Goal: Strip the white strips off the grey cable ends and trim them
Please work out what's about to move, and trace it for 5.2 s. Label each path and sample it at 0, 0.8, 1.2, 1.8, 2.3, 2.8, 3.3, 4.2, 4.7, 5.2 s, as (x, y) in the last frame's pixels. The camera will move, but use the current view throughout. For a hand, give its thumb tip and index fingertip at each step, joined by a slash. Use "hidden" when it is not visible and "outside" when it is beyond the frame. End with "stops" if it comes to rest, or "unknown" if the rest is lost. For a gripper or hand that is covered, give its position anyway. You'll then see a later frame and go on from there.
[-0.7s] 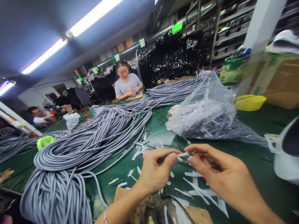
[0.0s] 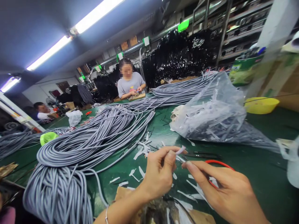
grey cable: (178, 153) (190, 161) (180, 156) (181, 160) (178, 157) (182, 160) (165, 145) (178, 158) (180, 156) (174, 155)
small dark blade: hidden hidden hidden hidden hidden hidden hidden hidden (213, 166) (210, 160)
left hand: (174, 150)/(186, 153) (189, 163)/(200, 162) (179, 153)/(187, 159) (184, 160)/(188, 162) (174, 157)/(181, 160) (178, 161)/(184, 162) (164, 147)/(174, 144) (170, 163)/(178, 176) (184, 158)/(185, 147) (179, 147)/(182, 156)
right hand: (190, 165)/(184, 167) (205, 159)/(199, 164) (203, 160)/(185, 154) (185, 155)/(190, 167) (194, 163)/(180, 164) (183, 146)/(194, 161) (199, 157)/(192, 156) (188, 156)/(179, 160) (187, 156)/(186, 162) (183, 154)/(182, 160)

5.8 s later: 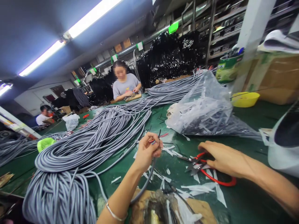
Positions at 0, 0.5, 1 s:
grey cable: (154, 149) (156, 146) (151, 141)
red-handled scissors: (207, 168) (209, 172) (188, 150)
left hand: (163, 141)/(156, 141) (161, 140)/(161, 135) (156, 142)/(157, 149)
right hand: (207, 156)/(196, 153) (202, 156)/(196, 155) (183, 147)/(185, 148)

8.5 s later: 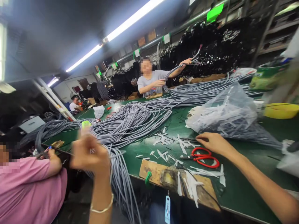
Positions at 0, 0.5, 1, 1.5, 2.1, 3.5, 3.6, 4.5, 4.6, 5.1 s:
grey cable: (90, 146) (161, 133) (165, 129) (179, 136) (179, 135) stops
small dark blade: hidden hidden hidden (191, 133) (192, 135) (189, 134) (190, 133) (191, 141) (192, 141) (199, 136)
left hand: (96, 130)/(99, 128) (168, 127)/(167, 124) (166, 129)/(169, 129) (183, 137)/(183, 140) (179, 135)/(182, 134) (176, 134)/(181, 139) (177, 134)/(183, 141) (178, 134)/(179, 138) (178, 136)/(179, 138) (176, 136)/(179, 139)
right hand: (198, 138)/(194, 142) (200, 150)/(197, 152) (183, 155)/(178, 157) (180, 128)/(180, 134) (183, 129)/(181, 134) (184, 133)/(184, 138) (184, 133)/(182, 138) (180, 136)/(178, 140) (181, 135)/(178, 140) (192, 131)/(188, 134)

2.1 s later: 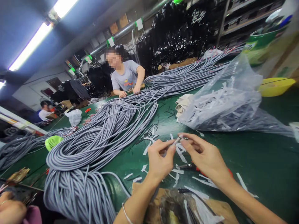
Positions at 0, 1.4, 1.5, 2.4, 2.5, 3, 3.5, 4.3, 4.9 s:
small dark blade: (192, 144) (187, 142) (188, 141) (192, 154) (193, 154) (205, 148) (191, 148) (197, 150) (193, 153)
left hand: (173, 144)/(177, 142) (170, 142)/(177, 148) (171, 144)/(179, 150) (171, 143)/(173, 147) (172, 144)/(174, 147) (169, 144)/(172, 147) (172, 144)/(179, 150) (173, 140)/(173, 150) (177, 142)/(178, 152)
right hand: (179, 139)/(176, 141) (181, 143)/(180, 148) (181, 143)/(178, 148) (176, 147)/(173, 151) (177, 146)/(173, 150) (193, 140)/(186, 142) (182, 143)/(179, 146) (183, 140)/(179, 147) (180, 142)/(179, 153)

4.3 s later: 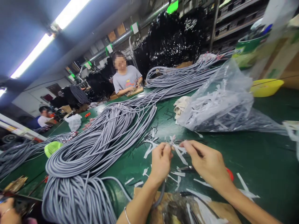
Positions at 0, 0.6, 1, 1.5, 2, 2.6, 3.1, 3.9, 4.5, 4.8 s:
grey cable: (169, 146) (174, 147) (175, 149) (175, 147) (174, 149) (175, 147) (170, 149) (170, 146) (173, 148) (168, 146)
small dark blade: (197, 151) (193, 154) (204, 145) (200, 150) (194, 146) (196, 148) (194, 148) (189, 155) (196, 150) (199, 148)
left hand: (173, 142)/(173, 152) (177, 144)/(179, 154) (181, 148)/(186, 152) (177, 146)/(178, 147) (178, 145)/(175, 150) (179, 145)/(174, 148) (169, 139)/(167, 150) (177, 146)/(169, 148) (173, 150)/(177, 151) (170, 143)/(171, 149)
right hand: (182, 142)/(179, 149) (180, 144)/(180, 155) (187, 137)/(180, 137) (181, 140)/(178, 143) (178, 139)/(182, 149) (180, 140)/(182, 149) (178, 141)/(180, 149) (180, 148)/(176, 147) (181, 150)/(175, 152) (184, 141)/(178, 137)

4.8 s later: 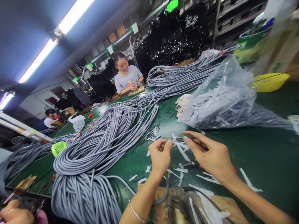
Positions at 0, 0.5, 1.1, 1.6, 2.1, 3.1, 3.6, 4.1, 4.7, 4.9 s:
grey cable: (170, 144) (171, 146) (174, 145) (175, 150) (176, 146) (179, 148) (165, 141) (169, 142) (171, 145) (171, 144)
small dark blade: (200, 144) (191, 148) (204, 141) (192, 151) (196, 148) (200, 151) (188, 142) (184, 141) hidden hidden
left hand: (172, 141)/(173, 146) (170, 135)/(169, 143) (177, 141)/(178, 149) (175, 138)/(176, 144) (178, 144)/(180, 155) (181, 149)/(184, 144) (166, 142)/(167, 137) (171, 144)/(166, 135) (175, 143)/(173, 137) (173, 143)/(168, 138)
right hand: (185, 137)/(180, 134) (175, 144)/(173, 144) (187, 136)/(183, 136) (173, 151)/(171, 152) (182, 143)/(177, 144) (185, 149)/(184, 152) (173, 142)/(179, 142) (171, 139)/(172, 143) (188, 126)/(188, 126) (171, 144)/(171, 145)

